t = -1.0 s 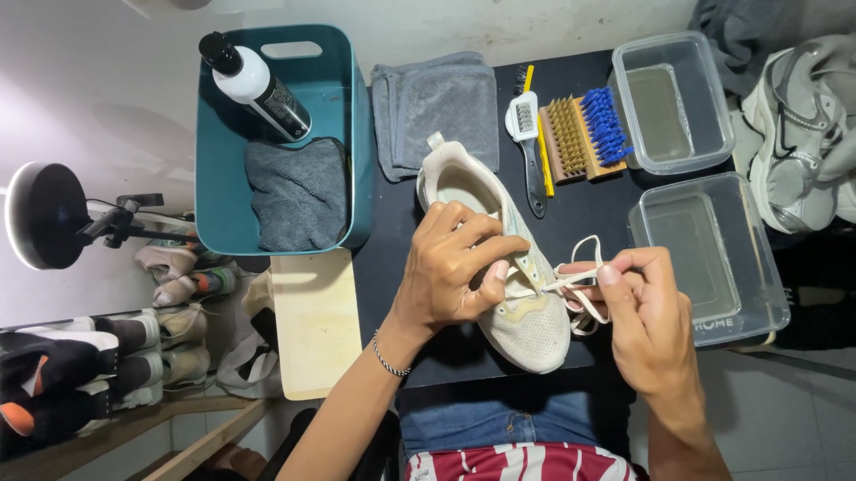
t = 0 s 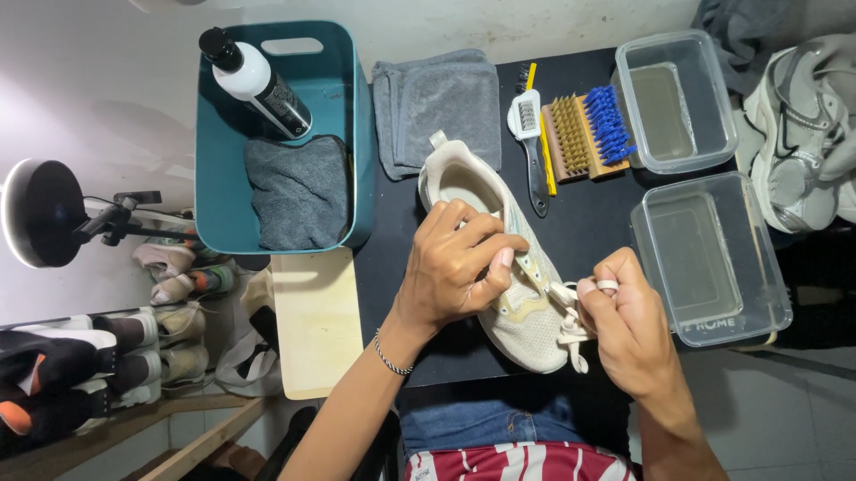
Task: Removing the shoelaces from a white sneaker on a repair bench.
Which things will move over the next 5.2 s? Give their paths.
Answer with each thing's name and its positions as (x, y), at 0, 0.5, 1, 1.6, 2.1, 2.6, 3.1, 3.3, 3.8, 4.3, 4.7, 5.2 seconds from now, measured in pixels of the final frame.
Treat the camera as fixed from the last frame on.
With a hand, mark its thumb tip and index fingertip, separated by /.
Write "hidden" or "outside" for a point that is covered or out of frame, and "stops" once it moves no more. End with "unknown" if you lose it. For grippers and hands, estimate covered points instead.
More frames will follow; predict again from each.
white shoelace: (575, 318) (576, 309) (588, 323) (610, 303) (604, 236) (585, 247) (606, 202) (650, 205) (576, 121) (603, 169) (515, 125) (544, 138)
left hand: (506, 247)/(520, 245) (504, 243)/(515, 250) (513, 251)/(517, 253) (512, 246)/(515, 253) (611, 337)/(571, 253) (591, 263)/(581, 260) (602, 173)/(619, 136) (722, 148)/(789, 62) outside (392, 171)/(399, 181) outside/(60, 130) (210, 123)/(198, 157)
right hand: (590, 281)/(606, 297) (563, 296)/(563, 305) (572, 286)/(593, 322) (629, 263)/(655, 303) (675, 220)/(641, 248) (666, 209)/(653, 215) (622, 214)/(582, 246) (662, 256)/(557, 151) (833, 181)/(799, 231) outside/(830, 196) (800, 171)/(783, 221) outside

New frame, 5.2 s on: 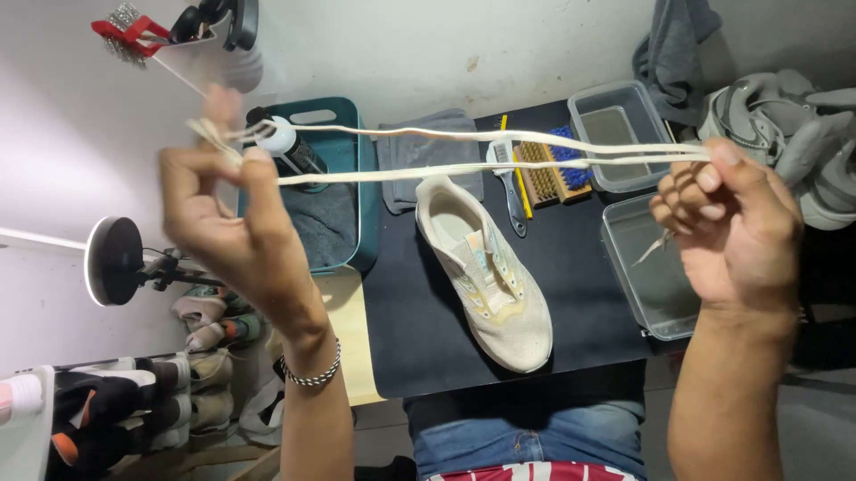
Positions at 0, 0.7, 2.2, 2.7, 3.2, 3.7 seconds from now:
white shoelace: (461, 152) (632, 145) outside outside outside outside
left hand: (251, 158)/(244, 176) (558, 135)/(564, 184) outside outside outside (448, 181)/(438, 134)
right hand: (715, 152)/(713, 193) (741, 139)/(719, 188) outside outside outside (501, 269)/(513, 230)

